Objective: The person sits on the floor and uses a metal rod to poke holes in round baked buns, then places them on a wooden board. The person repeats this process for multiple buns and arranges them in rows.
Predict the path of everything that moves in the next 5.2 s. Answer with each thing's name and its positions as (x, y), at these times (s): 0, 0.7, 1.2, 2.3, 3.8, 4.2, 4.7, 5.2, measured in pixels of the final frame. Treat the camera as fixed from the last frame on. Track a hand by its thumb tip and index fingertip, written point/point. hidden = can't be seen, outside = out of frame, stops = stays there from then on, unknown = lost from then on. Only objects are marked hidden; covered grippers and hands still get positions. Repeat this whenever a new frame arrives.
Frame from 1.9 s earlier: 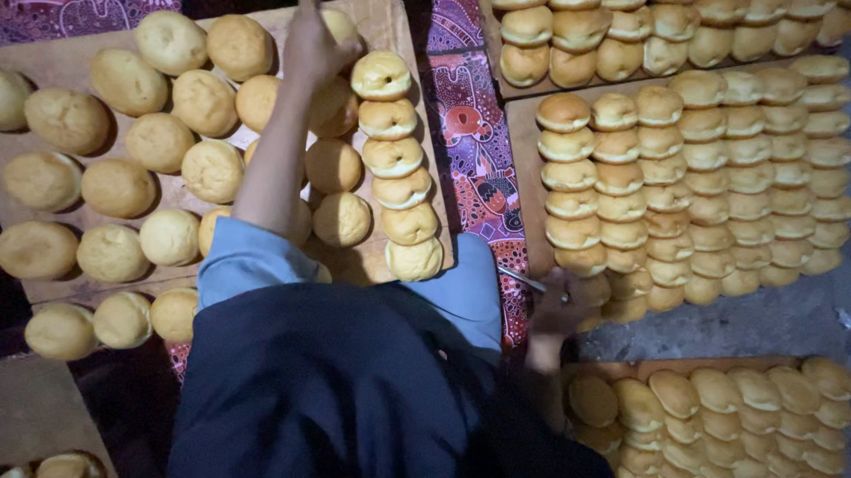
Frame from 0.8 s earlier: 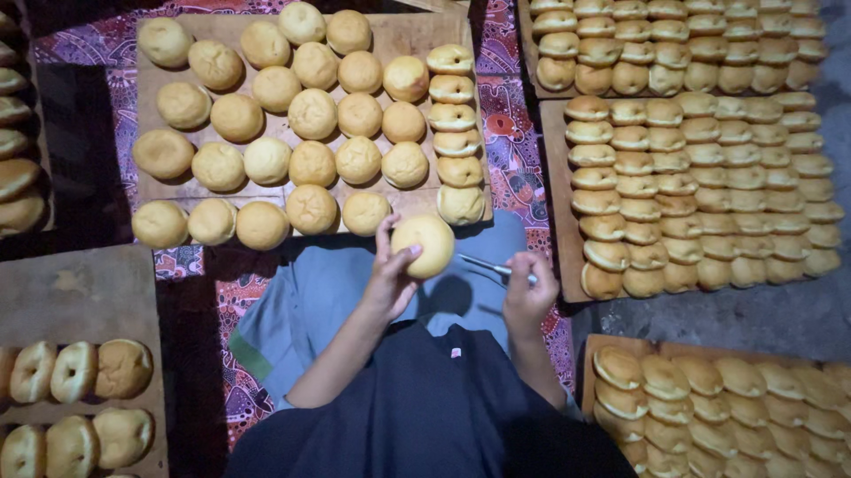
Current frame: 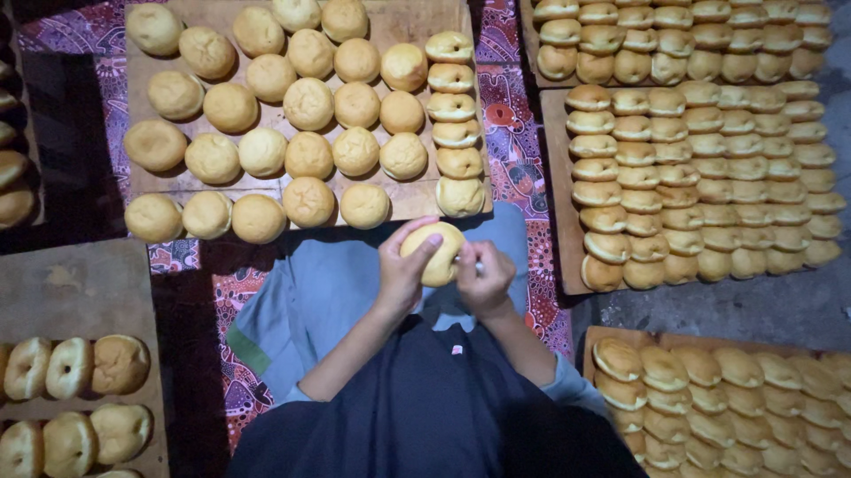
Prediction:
metal rod: (472, 266) (471, 248) hidden (529, 218) (454, 283) (477, 264) (507, 238) (529, 235)
pale round bun: (433, 252) (440, 266) (449, 215) (438, 26) stops
pale round bun: (403, 155) (403, 155) (403, 155) (402, 139) (419, 281) (419, 277) (416, 207) (409, 198)
left hand: (438, 237)/(436, 221) (441, 235)/(447, 227) (465, 247)/(450, 187) (403, 136)/(376, 120) (421, 260)/(423, 251) (429, 264)/(422, 245) (416, 222)/(432, 186) (405, 216)/(416, 163)
right hand: (465, 244)/(467, 252) (452, 237)/(457, 252) (469, 198)/(469, 207) (555, 205)/(543, 213) (443, 265)/(441, 272) (445, 253)/(446, 263) (528, 223)/(523, 228) (554, 221)/(545, 228)

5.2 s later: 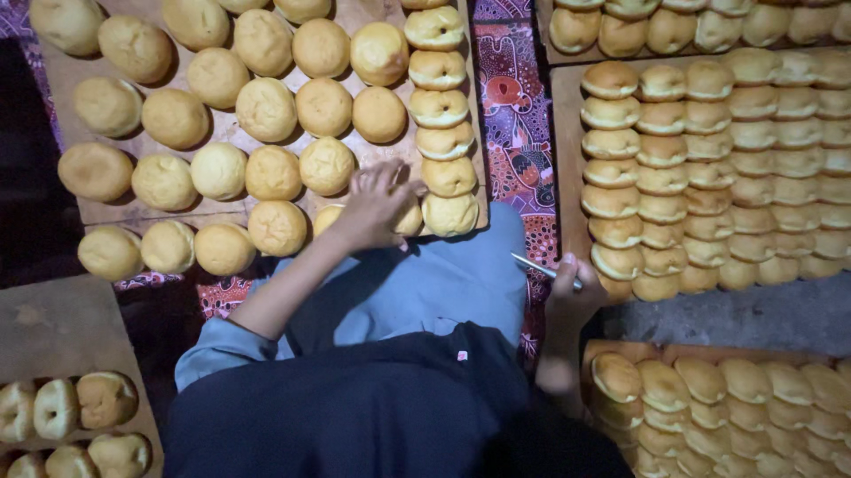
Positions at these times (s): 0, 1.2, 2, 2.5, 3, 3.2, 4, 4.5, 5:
metal rod: (540, 268) (466, 369) (459, 329) (488, 294) (515, 263) (521, 251) (446, 284) (465, 348) (471, 349)
golden round bun: (379, 114) (425, 327) (418, 325) (431, 293) (398, 196) (406, 184) stops
round bun with brown patch: (379, 53) (379, 53) (379, 53) (379, 53) (379, 53) (379, 53) (383, 212) (394, 309) (419, 330)
left hand: (402, 239)/(415, 180) (432, 332)/(429, 304) (425, 313)/(428, 294) (444, 330)/(425, 265) (389, 219)/(407, 177) (374, 142)/(377, 120) (374, 215)/(360, 174) (373, 301)/(366, 263) (427, 329)/(422, 291)
right hand: (570, 257)/(559, 261) (458, 349)/(463, 354) (446, 318)/(443, 323) (456, 283)/(455, 284) (545, 250)/(537, 255) (551, 239)/(540, 249) (460, 292)/(462, 283) (488, 353)/(489, 351) (464, 331)/(465, 333)

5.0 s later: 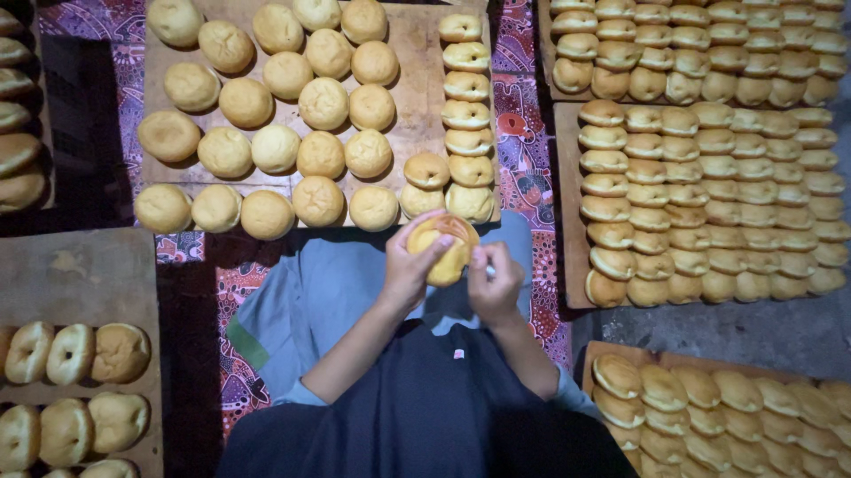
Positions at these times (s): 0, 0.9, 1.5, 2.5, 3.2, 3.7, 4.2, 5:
metal rod: (485, 268) (500, 270) hidden (532, 202) (460, 260) (455, 263) (466, 265) (483, 210)
round bun with brown patch: (441, 248) (455, 261) (450, 239) (416, 118) (414, 140) stops
pale round bun: (372, 207) (372, 207) (372, 207) (372, 207) (392, 220) (414, 246) (434, 256) (430, 238)
left hand: (450, 240)/(445, 214) (460, 250)/(454, 228) (471, 251)/(449, 213) (406, 127)/(416, 104) (402, 226)/(373, 211) (410, 234)/(405, 216) (444, 240)/(443, 222) (444, 231)/(429, 208)
right hand: (479, 250)/(479, 256) (494, 247)/(487, 255) (478, 226)/(477, 239) (559, 184)/(552, 197) (471, 256)/(467, 254) (468, 268)/(469, 265) (461, 246)/(458, 257) (457, 214)/(456, 218)

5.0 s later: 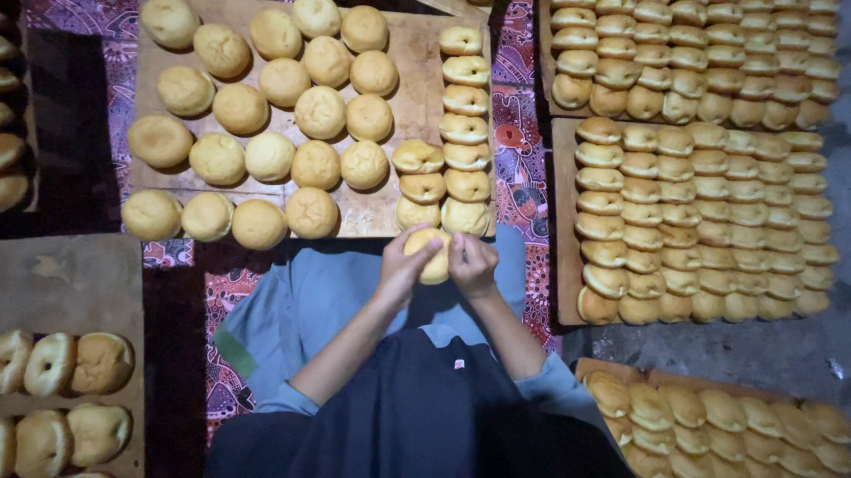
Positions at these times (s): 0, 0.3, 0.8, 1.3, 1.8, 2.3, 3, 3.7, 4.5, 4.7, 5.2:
metal rod: (485, 232) (491, 214) (551, 222) (482, 255) (451, 301) (469, 299) (507, 246) (537, 203) (527, 196) (498, 215) (460, 260)
pale round bun: (429, 255) (434, 194) (401, 116) (414, 125) stops
pale round bun: (364, 165) (364, 165) (364, 165) (375, 197) (411, 283) (433, 293) (437, 240) (405, 89) (416, 87) stops
golden round bun: (372, 73) (372, 73) (372, 73) (372, 73) (372, 73) (372, 73) (372, 73) (372, 73) (370, 55) (347, 72) (407, 236)
left hand: (445, 250)/(431, 225) (434, 212)/(444, 164) (379, 115)/(393, 86) (381, 203)/(357, 191) (407, 273)/(415, 250) (430, 280)/(434, 260) (456, 271)/(434, 208) (407, 108)/(407, 69) (369, 69)/(344, 42) (352, 87)/(326, 71) (388, 218)/(387, 208)
right hand: (459, 234)/(458, 238) (518, 204)/(513, 200) (580, 212)/(565, 225) (503, 242)/(494, 249) (460, 287)/(462, 295) (473, 283)/(472, 286) (462, 229)/(461, 232) (566, 188)/(553, 204) (535, 206)/(532, 197) (517, 218)/(507, 214) (473, 268)/(473, 258)

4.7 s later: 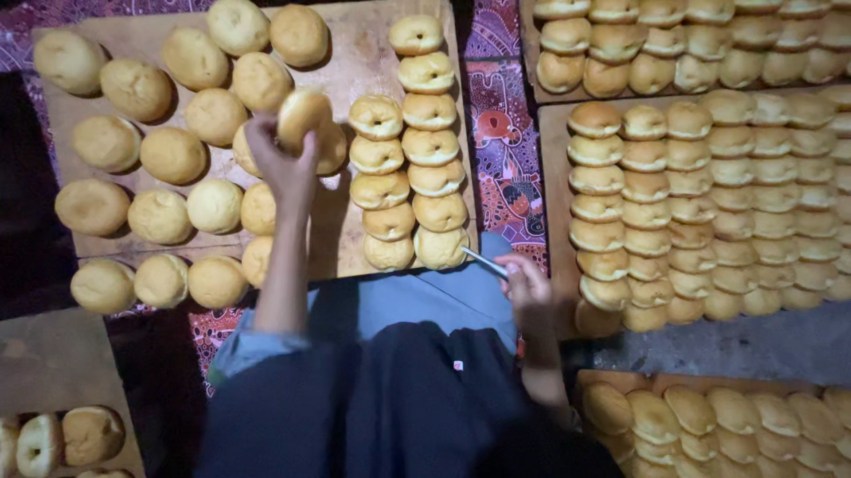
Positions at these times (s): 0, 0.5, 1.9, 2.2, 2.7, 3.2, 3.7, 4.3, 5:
metal rod: (487, 263) (430, 363) (453, 357) (493, 314) (550, 253) (524, 228) (479, 252) (435, 383) (467, 403)
golden round bun: (304, 119) (378, 321) (417, 342) (418, 314) (389, 75) (395, 67) stops
golden round bun: (299, 36) (299, 36) (299, 36) (299, 36) (299, 36) (299, 36) (314, 93) (391, 348) (428, 385)
left hand: (314, 131)/(281, 118) (355, 304)/(356, 287) (415, 330)/(415, 307) (445, 357)/(406, 283) (368, 78)/(374, 54) (344, 37)/(345, 14) (319, 88)/(273, 60) (396, 344)/(396, 302) (441, 378)/(438, 346)
right hand: (508, 266)/(497, 261) (444, 370)/(444, 362) (456, 339)/(454, 337) (450, 292)/(451, 292) (589, 255)/(571, 264) (556, 218)/(544, 229) (491, 254)/(489, 244) (447, 379)/(453, 382) (467, 385)/(464, 384)

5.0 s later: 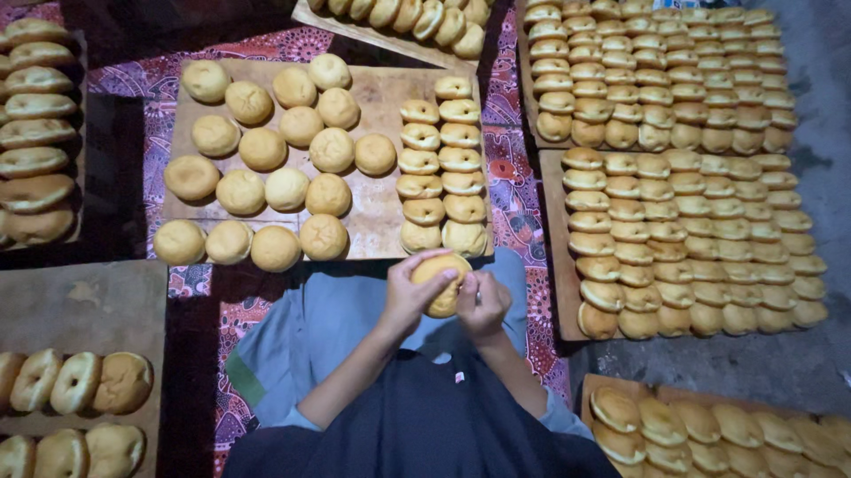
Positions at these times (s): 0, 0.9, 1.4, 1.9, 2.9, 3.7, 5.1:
metal rod: (475, 293) (499, 212) (510, 176) (534, 199) (468, 282) (444, 294) hidden
golden round bun: (441, 283) (442, 244) (389, 66) (387, 58) (413, 84) stops
golden round bun: (375, 154) (375, 154) (375, 154) (375, 154) (358, 188) (405, 285) (419, 280)
left hand: (452, 274)/(449, 255) (445, 228)/(443, 219) (389, 81)/(393, 55) (377, 70)/(380, 43) (356, 183)/(343, 165) (410, 280)/(405, 260) (428, 311)/(408, 259)
right hand: (473, 273)/(471, 280) (464, 224)/(464, 234) (538, 168)/(528, 180) (560, 187)/(549, 199) (487, 267)/(482, 277) (451, 279)/(450, 289) (431, 259)/(433, 268)

